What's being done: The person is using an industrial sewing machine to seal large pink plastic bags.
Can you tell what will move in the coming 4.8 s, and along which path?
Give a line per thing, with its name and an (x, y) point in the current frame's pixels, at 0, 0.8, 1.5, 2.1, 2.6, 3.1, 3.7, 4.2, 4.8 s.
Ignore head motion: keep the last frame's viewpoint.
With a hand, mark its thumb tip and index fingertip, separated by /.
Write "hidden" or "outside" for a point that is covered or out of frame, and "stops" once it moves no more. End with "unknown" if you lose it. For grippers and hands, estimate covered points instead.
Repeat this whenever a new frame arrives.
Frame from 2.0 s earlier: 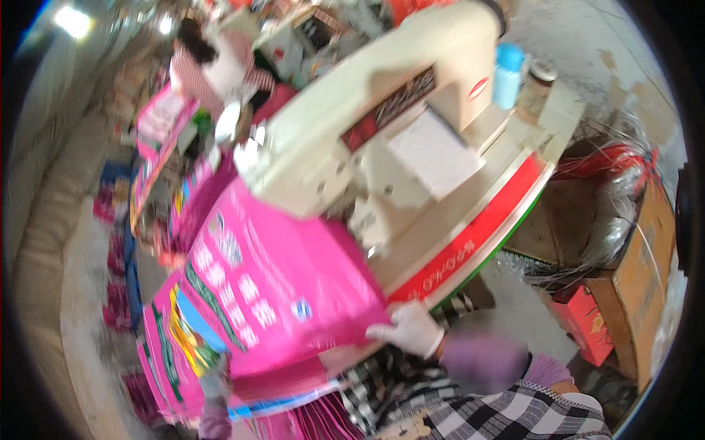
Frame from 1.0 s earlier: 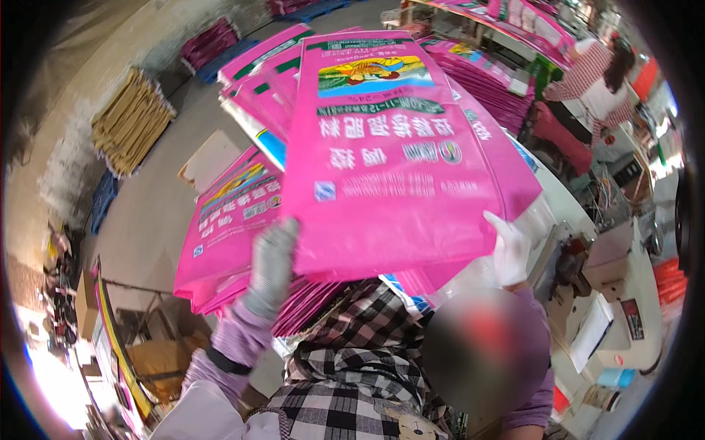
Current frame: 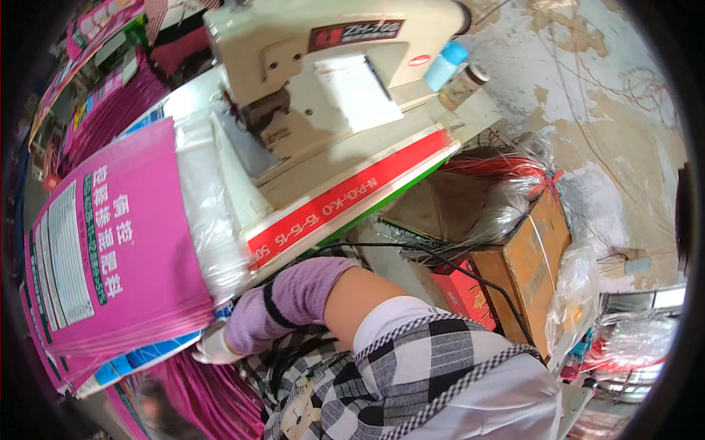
pink plastic fertilizer bag: (116, 247) (116, 247) (97, 246) (97, 229) (78, 248) (84, 280) (81, 279) (71, 262) (187, 207)
left hand: (276, 421)/(307, 378) (234, 262)/(227, 253) (190, 248)/(190, 238) (167, 253)/(170, 239) (158, 252)/(168, 258) (171, 377)/(165, 375) (178, 383)/(170, 383) (45, 176)/(42, 157) (218, 154)/(224, 153)
right hand: (222, 355)/(203, 346) (281, 234)/(267, 234) (193, 242)/(199, 241) (183, 267)/(189, 246) (179, 287)/(170, 279) (162, 219)/(162, 217) (189, 196)/(183, 186) (169, 299)/(148, 287) (330, 264)/(317, 257)

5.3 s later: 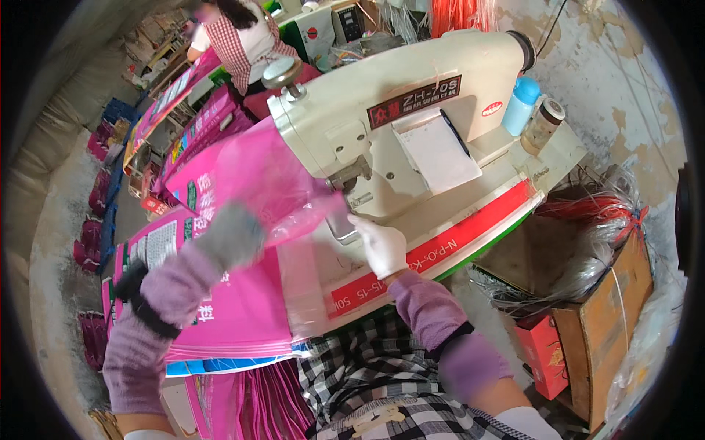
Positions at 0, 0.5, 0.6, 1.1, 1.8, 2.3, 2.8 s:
pink plastic fertilizer bag: (248, 187) (271, 241) (267, 229) (278, 248) (255, 232) (247, 266) (223, 253)
left hand: (273, 281)/(261, 275) (350, 308)/(352, 307) (375, 266)/(373, 264) (350, 357)/(339, 348) (352, 332)/(352, 324) (384, 360)/(396, 336) (107, 349)/(98, 329)
right hand: (359, 229)/(353, 214) (341, 279)/(351, 252) (336, 298)/(338, 269) (360, 319)/(366, 273) (347, 246)/(351, 215) (341, 241)/(346, 224) (335, 313)/(346, 297)

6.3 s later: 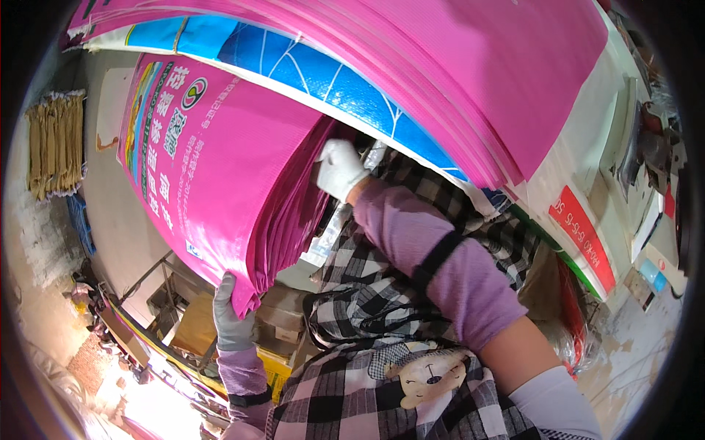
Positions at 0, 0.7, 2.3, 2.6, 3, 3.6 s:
pink plastic fertilizer bag: (209, 159) (190, 186) (124, 155) stops
dark plywood board with lettering: hidden hidden (157, 423) (193, 259) (246, 236) (409, 304)
left hand: (225, 273)/(235, 273) (213, 293)/(221, 293) (253, 303)/(252, 290) (253, 252)/(249, 238) (250, 215)/(225, 183) (285, 181)/(281, 148)
right hand: (305, 157)/(296, 155) (303, 143)/(288, 143) (268, 254)/(261, 268) (317, 157)/(310, 175) (316, 159)/(310, 160) (407, 257)/(392, 233)

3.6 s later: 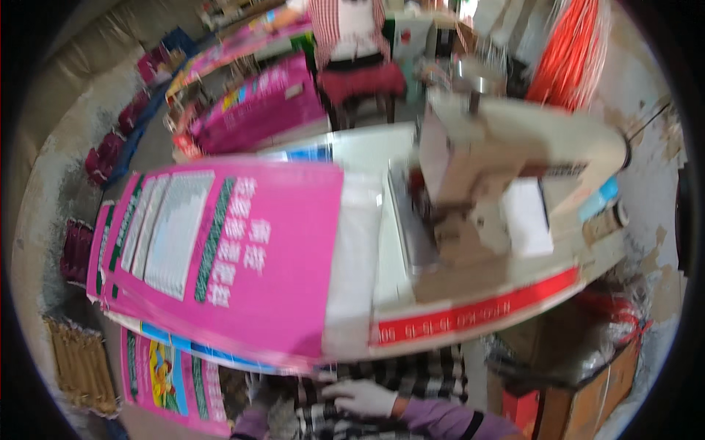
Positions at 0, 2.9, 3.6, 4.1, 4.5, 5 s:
left hand: (277, 387)/(266, 368) (324, 317)/(320, 310) (326, 325)/(320, 318) (335, 323)/(340, 314) (328, 308)/(328, 298) (275, 297)/(286, 291)
right hand: (335, 405)/(324, 395) (327, 327)/(338, 306) (353, 320)/(346, 328) (332, 307)/(338, 320) (334, 304)/(339, 310) (366, 292)/(390, 271)

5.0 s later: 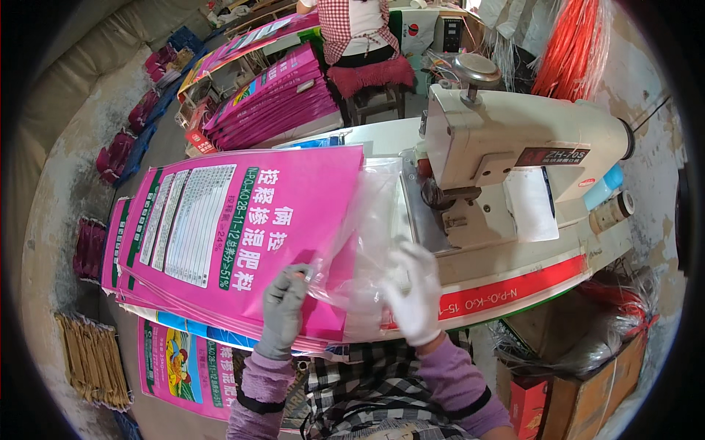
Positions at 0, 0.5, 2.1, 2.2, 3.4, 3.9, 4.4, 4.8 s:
pink plastic fertilizer bag: (242, 231) (243, 228) (226, 259) (225, 261) (224, 278) (338, 245) (355, 252) (341, 190)
left hand: (297, 277)/(307, 273) (321, 309)/(318, 306) (242, 372)/(227, 379) (246, 377)/(229, 381) (219, 393)/(206, 380) (388, 180)/(396, 173) (412, 205)/(409, 201) (378, 242)/(363, 226)
right hand: (382, 272)/(403, 252) (324, 312)/(324, 308) (346, 251)/(341, 245) (347, 244)/(343, 238) (292, 280)/(281, 272) (442, 322)/(432, 317) (451, 342)/(450, 329) (443, 267)/(436, 249)

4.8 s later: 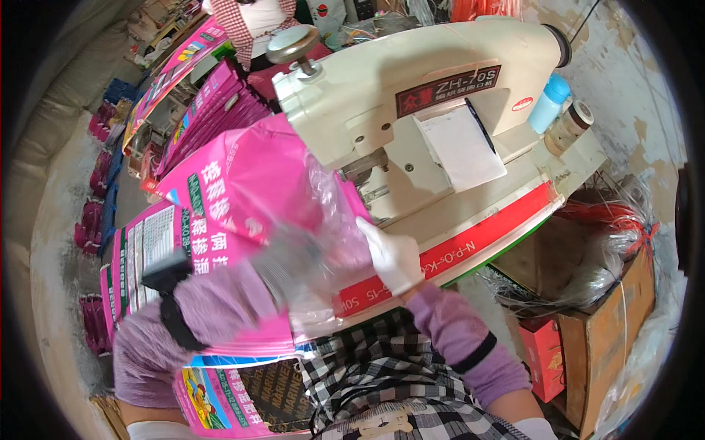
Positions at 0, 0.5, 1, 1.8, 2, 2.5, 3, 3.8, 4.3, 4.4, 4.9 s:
pink plastic fertilizer bag: (259, 198) (249, 240) (255, 242) (240, 192) (216, 187) (225, 242) (231, 247) (231, 247) (245, 246) (237, 248) (255, 253)
left hand: (297, 239)/(279, 229) (338, 324)/(345, 321) (342, 347)/(336, 341) (374, 289)/(378, 269) (339, 265)/(337, 247) (372, 317)/(360, 289) (362, 383)/(362, 368) (336, 405)/(337, 397) (368, 297)/(348, 265) (361, 335)/(353, 304) (368, 335)/(367, 326)
right hand: (374, 243)/(360, 227) (343, 280)/(331, 266) (360, 302)/(365, 263) (351, 240)/(353, 239) (352, 255)/(353, 230) (365, 239)/(362, 234) (409, 337)/(409, 327) (428, 383)/(427, 374) (358, 275)/(353, 258) (356, 277)/(359, 248) (382, 333)/(371, 311)

